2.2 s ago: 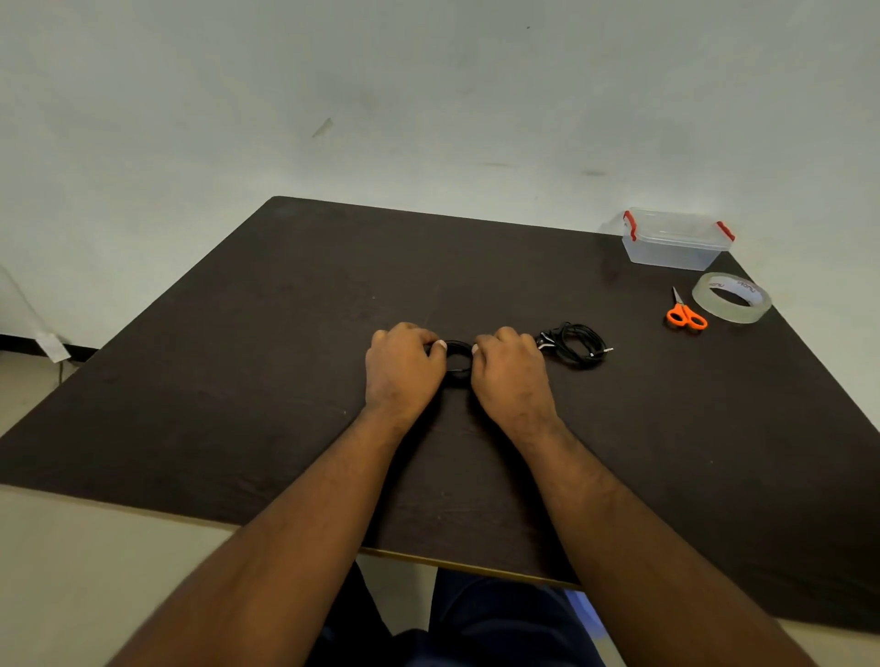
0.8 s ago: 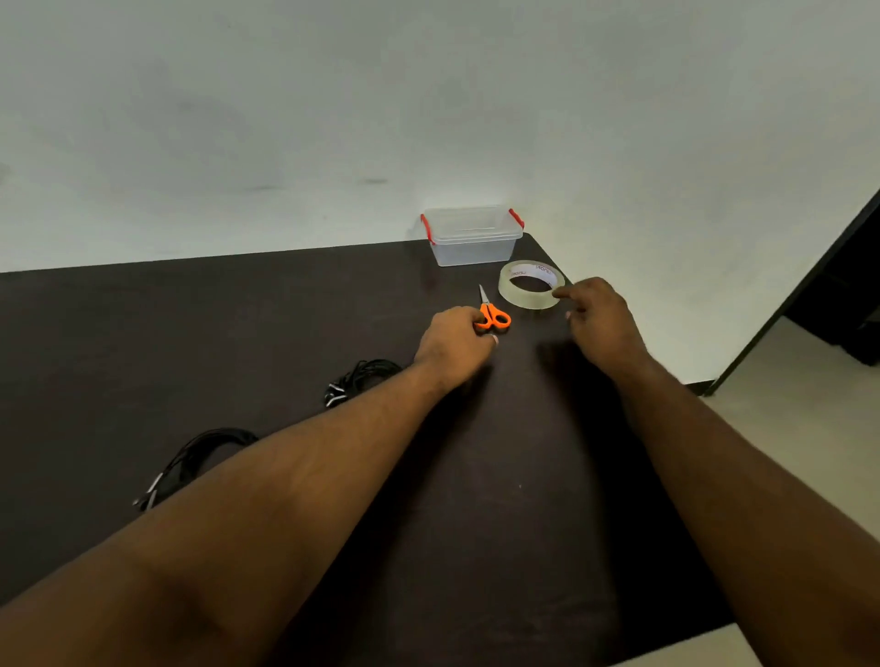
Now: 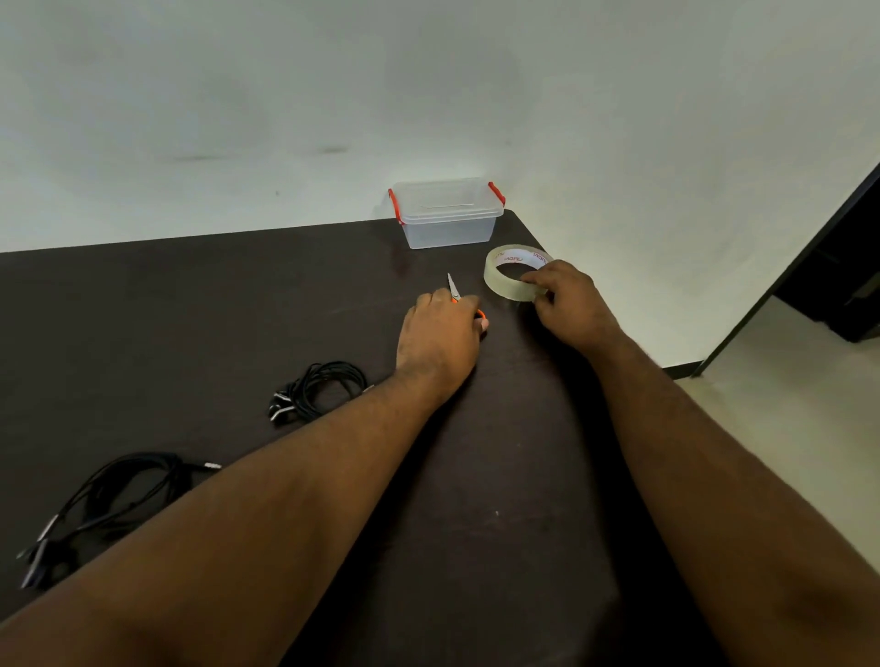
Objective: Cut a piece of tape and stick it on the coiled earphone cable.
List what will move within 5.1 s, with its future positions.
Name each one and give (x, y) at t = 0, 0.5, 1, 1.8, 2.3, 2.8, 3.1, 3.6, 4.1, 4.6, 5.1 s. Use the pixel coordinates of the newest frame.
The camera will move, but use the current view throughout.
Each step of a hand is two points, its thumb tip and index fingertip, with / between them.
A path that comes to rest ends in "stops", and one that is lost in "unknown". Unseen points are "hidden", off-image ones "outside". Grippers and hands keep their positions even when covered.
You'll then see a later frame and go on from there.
orange-handled scissors: (463, 303) (363, 307) (14, 492) (61, 510) (61, 510) (61, 510) (61, 510) (61, 510) (61, 510) (50, 475) (85, 453)
roll of clear tape: (517, 272) (455, 279) (81, 379) (71, 342) (59, 345) (150, 336) (133, 343) (105, 333) (85, 327) (93, 325) (93, 325)
left hand: (480, 313)/(471, 306) (361, 341)/(371, 339) outside (60, 415)/(26, 373) (13, 383)/(13, 378) outside outside outside outside outside outside
right hand: (544, 296)/(525, 279) (477, 320)/(466, 286) (123, 422)/(96, 387) (78, 378)/(62, 346) (83, 370)/(64, 341) (198, 374)/(201, 344) (161, 371)/(183, 350) (101, 356)/(117, 342) (94, 359)/(84, 335) outside (50, 465)/(68, 449)

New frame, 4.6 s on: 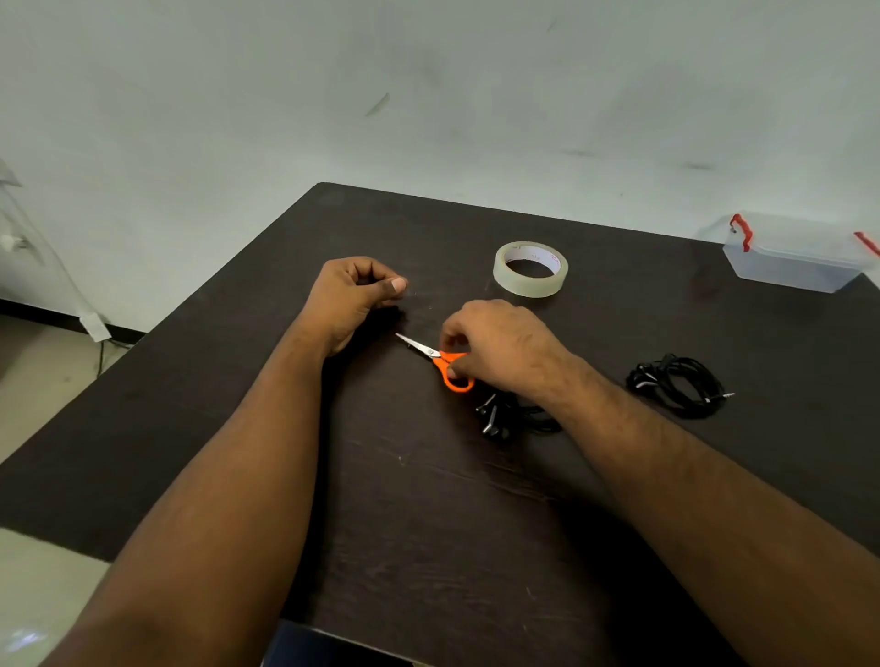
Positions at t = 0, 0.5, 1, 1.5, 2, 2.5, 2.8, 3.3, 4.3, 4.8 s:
orange-handled scissors: (444, 363) (459, 356) (482, 338) (486, 313) (475, 305) (464, 299) (461, 298) (459, 297) (460, 301) (461, 312)
small piece of clear tape: hidden hidden (431, 274) (428, 265) (426, 266) (422, 268) (420, 266) (419, 268) (419, 268) (400, 260)
left hand: (401, 286)/(399, 287) (406, 282)/(401, 285) (410, 269)/(411, 269) (407, 265)/(409, 270) (401, 266)/(412, 270) (400, 264)/(416, 264) (401, 267)/(418, 270) (400, 268)/(405, 268) (401, 268)/(402, 269) (382, 265)/(400, 263)
right hand: (444, 367)/(446, 349) (477, 357)/(488, 350) (499, 346)/(517, 346) (479, 319)/(500, 340) (468, 268)/(463, 345) (447, 274)/(457, 340) (440, 282)/(462, 329) (438, 281)/(461, 326) (439, 301)/(468, 326) (456, 334)/(493, 322)

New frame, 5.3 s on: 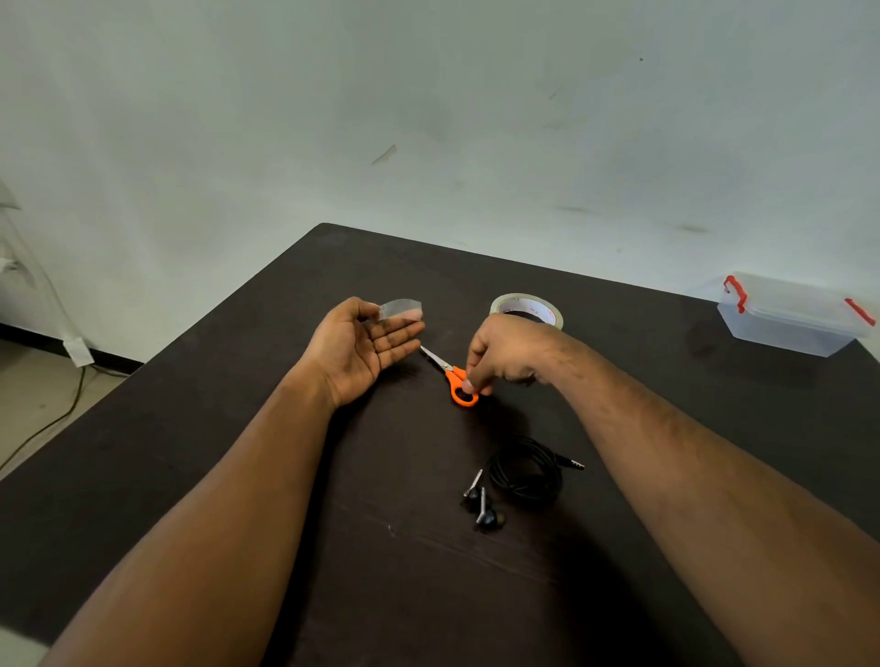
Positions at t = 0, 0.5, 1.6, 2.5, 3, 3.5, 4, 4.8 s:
orange-handled scissors: (455, 378) (494, 386) stops
coiled black earphones: (523, 473) (523, 473) (523, 473) (528, 458) (524, 468) (544, 373) (563, 386) (564, 380)
small piece of clear tape: (400, 308) (439, 332) (536, 362) (516, 385) (539, 372) (553, 384) (561, 383) (571, 401)
left hand: (381, 313)/(390, 312) (428, 322)/(434, 327) (512, 427)/(499, 427) (504, 426)/(505, 418) (523, 425)/(527, 443) (525, 351)/(524, 354) (554, 368)/(565, 363) (548, 381)/(547, 362)
right hand: (467, 390)/(474, 385) (428, 311)/(429, 307) (539, 359)/(544, 364) (512, 389)/(521, 390) (537, 379)/(551, 374) (555, 377)/(549, 380) (554, 374)/(548, 384) (561, 371)/(563, 377)

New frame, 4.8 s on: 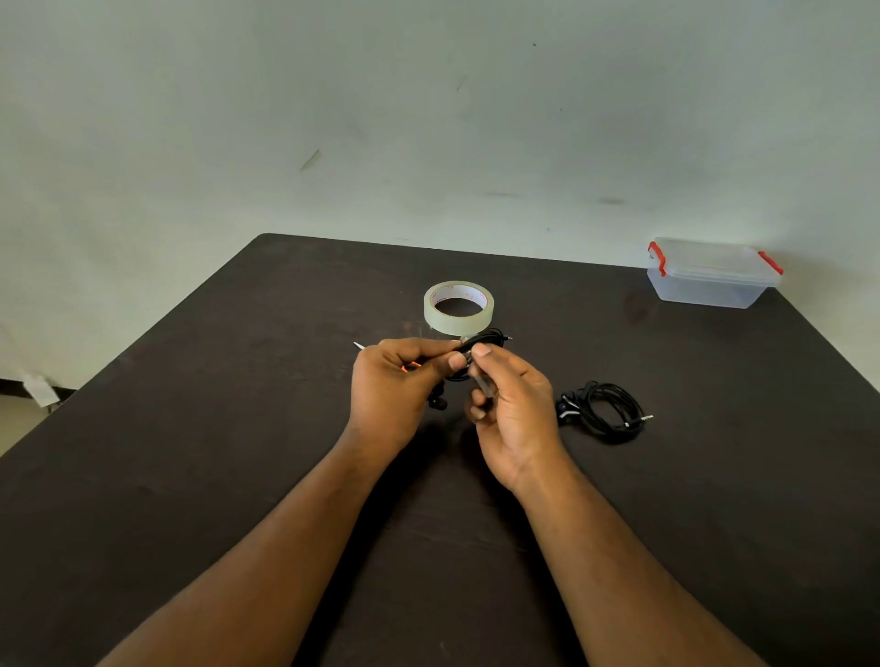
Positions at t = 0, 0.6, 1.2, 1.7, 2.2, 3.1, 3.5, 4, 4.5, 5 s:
coiled black earphones: (466, 355) (464, 353) (466, 356) (459, 381) (459, 385) (469, 405) (469, 401) (471, 398) (454, 378) (447, 364)
small piece of clear tape: (478, 374) (478, 377) (473, 372) (472, 358) (477, 354) (478, 362) (480, 362) (478, 359) (454, 345) (447, 335)
left hand: (460, 359)/(458, 341) (456, 361)/(454, 338) (449, 354)/(452, 334) (453, 359)/(460, 341) (448, 356)/(459, 348) (460, 371)/(469, 370) (464, 373)/(473, 361) (475, 371)/(484, 351) (445, 349)/(452, 313) (434, 338)/(438, 328)
right hand: (470, 347)/(466, 353) (465, 349)/(462, 352) (463, 353)/(458, 354) (468, 352)/(495, 364) (532, 316)/(523, 336) (483, 357)/(480, 347) (492, 342)/(487, 350) (489, 343)/(483, 348) (459, 336)/(462, 342) (452, 345)/(490, 326)

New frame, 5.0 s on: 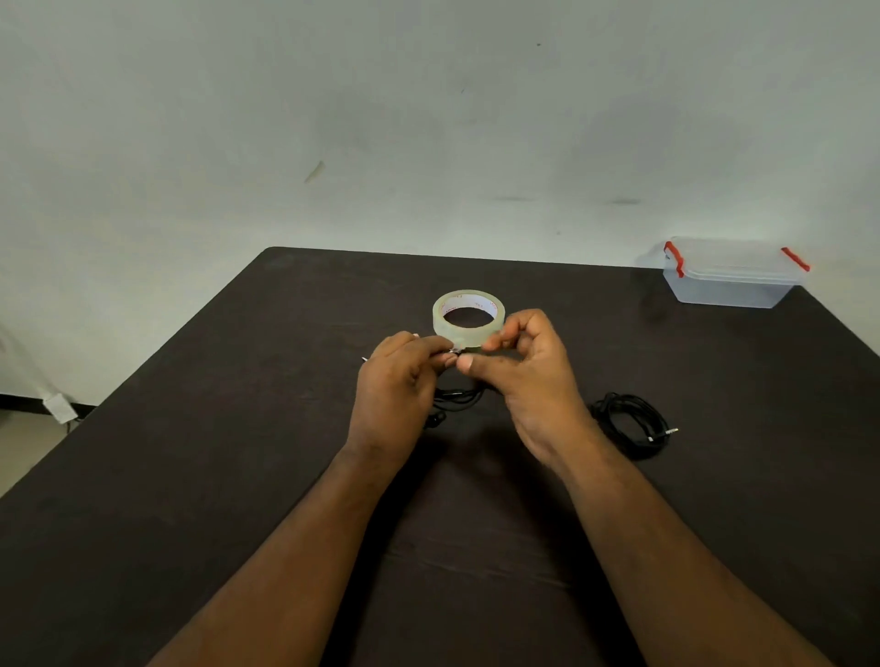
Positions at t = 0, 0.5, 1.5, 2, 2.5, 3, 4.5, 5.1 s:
coiled black earphones: (459, 381) (467, 381) (458, 395) (463, 396) (465, 404) (473, 399) (464, 394) (482, 357)
small piece of clear tape: (458, 351) (464, 358) (456, 361) (460, 370) (468, 377) (474, 368) (469, 370) (481, 353)
left hand: (445, 353)/(449, 342) (454, 366)/(466, 360) (452, 368)/(467, 375) (450, 375)/(470, 376) (466, 390)/(473, 377) (463, 371)/(466, 356) (463, 371)/(471, 357) (473, 359)/(477, 337)
right hand: (463, 361)/(503, 340) (485, 366)/(491, 356) (462, 371)/(460, 351) (472, 368)/(467, 362) (474, 372)/(474, 374) (476, 371)/(480, 366) (475, 386)/(468, 379) (486, 364)/(478, 346)

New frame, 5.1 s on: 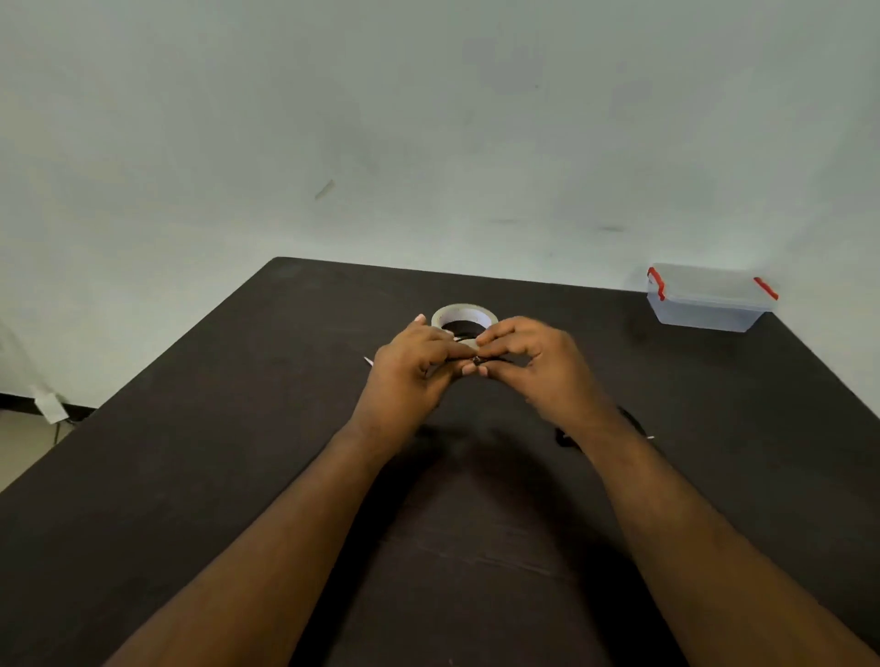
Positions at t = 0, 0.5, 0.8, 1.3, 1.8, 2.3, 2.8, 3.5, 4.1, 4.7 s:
orange-handled scissors: (369, 362) (369, 362) (369, 362) (369, 362) (369, 362) (369, 362) (369, 362) (396, 400) (404, 408) (372, 385)
roll of clear tape: (463, 325) (463, 325) (463, 325) (463, 325) (456, 325) (456, 331) (455, 332) (441, 337) stops
coiled black earphones: (476, 364) (561, 362) (563, 361) (576, 360) stops
small piece of clear tape: (476, 359) (564, 372) stops
left hand: (468, 363)/(472, 343) (448, 352)/(457, 324) (454, 366)/(460, 348) (416, 338)/(418, 321) (412, 339)/(394, 331) (383, 353)/(382, 354) (315, 369)/(311, 371) (323, 357)/(321, 366) (319, 352)/(328, 359) (314, 342)/(318, 354)
right hand: (480, 369)/(473, 352) (579, 378)/(571, 373) (579, 376)/(571, 365) (494, 377)/(489, 375) (453, 346)/(447, 318) (458, 350)/(452, 349) (498, 346)/(475, 352) (424, 402)/(421, 397) (424, 401)/(432, 398) (359, 366)/(393, 412)

